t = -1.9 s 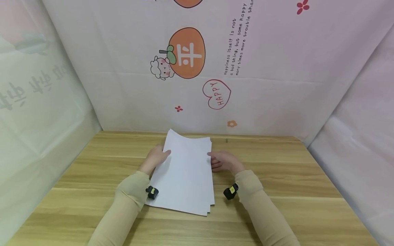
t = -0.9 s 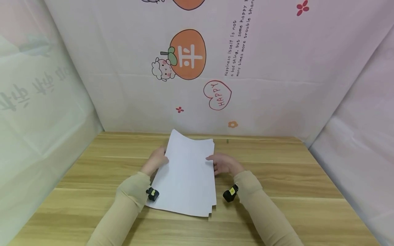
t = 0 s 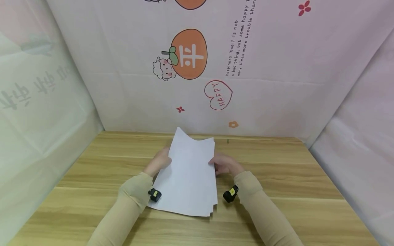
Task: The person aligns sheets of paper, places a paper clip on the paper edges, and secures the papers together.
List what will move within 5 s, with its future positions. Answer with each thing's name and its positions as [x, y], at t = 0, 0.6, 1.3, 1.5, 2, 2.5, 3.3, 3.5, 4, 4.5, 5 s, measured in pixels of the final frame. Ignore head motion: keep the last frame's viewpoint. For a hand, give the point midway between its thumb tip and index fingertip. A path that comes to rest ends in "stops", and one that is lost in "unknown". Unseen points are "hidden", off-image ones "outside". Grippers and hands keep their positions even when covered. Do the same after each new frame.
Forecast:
stack of white paper sheets: [187, 174] [188, 170] [190, 165] [191, 163] [193, 160] [193, 157] [194, 152] [194, 151] [194, 148] [194, 145] [195, 144]
left hand: [172, 153] [172, 153] [173, 149] [173, 148] [177, 144] [177, 141] [177, 138] [176, 137] [177, 136] [176, 133] [176, 131]
right hand: [211, 162] [213, 156] [216, 150] [217, 149] [218, 146] [220, 143] [221, 138] [222, 137] [223, 135] [223, 132] [224, 131]

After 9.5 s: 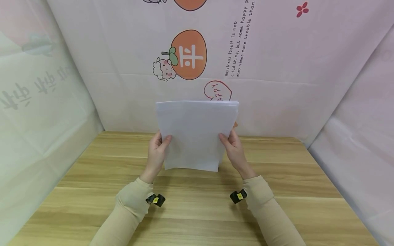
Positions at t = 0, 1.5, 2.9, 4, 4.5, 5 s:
left hand: [174, 132] [178, 136] [178, 134] [175, 140] stops
right hand: [223, 128] [220, 134] [223, 131] [221, 139] [221, 142] [222, 142]

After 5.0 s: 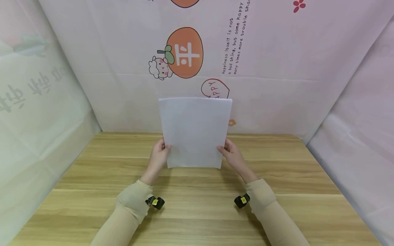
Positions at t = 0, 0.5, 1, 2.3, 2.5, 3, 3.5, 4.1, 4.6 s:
left hand: [174, 141] [173, 143] [174, 146] [175, 153] [175, 152] [176, 148] [176, 146] [177, 145] [178, 141]
right hand: [220, 141] [219, 144] [219, 150] [218, 154] [217, 154] [215, 150] [215, 146] [216, 145] [217, 142]

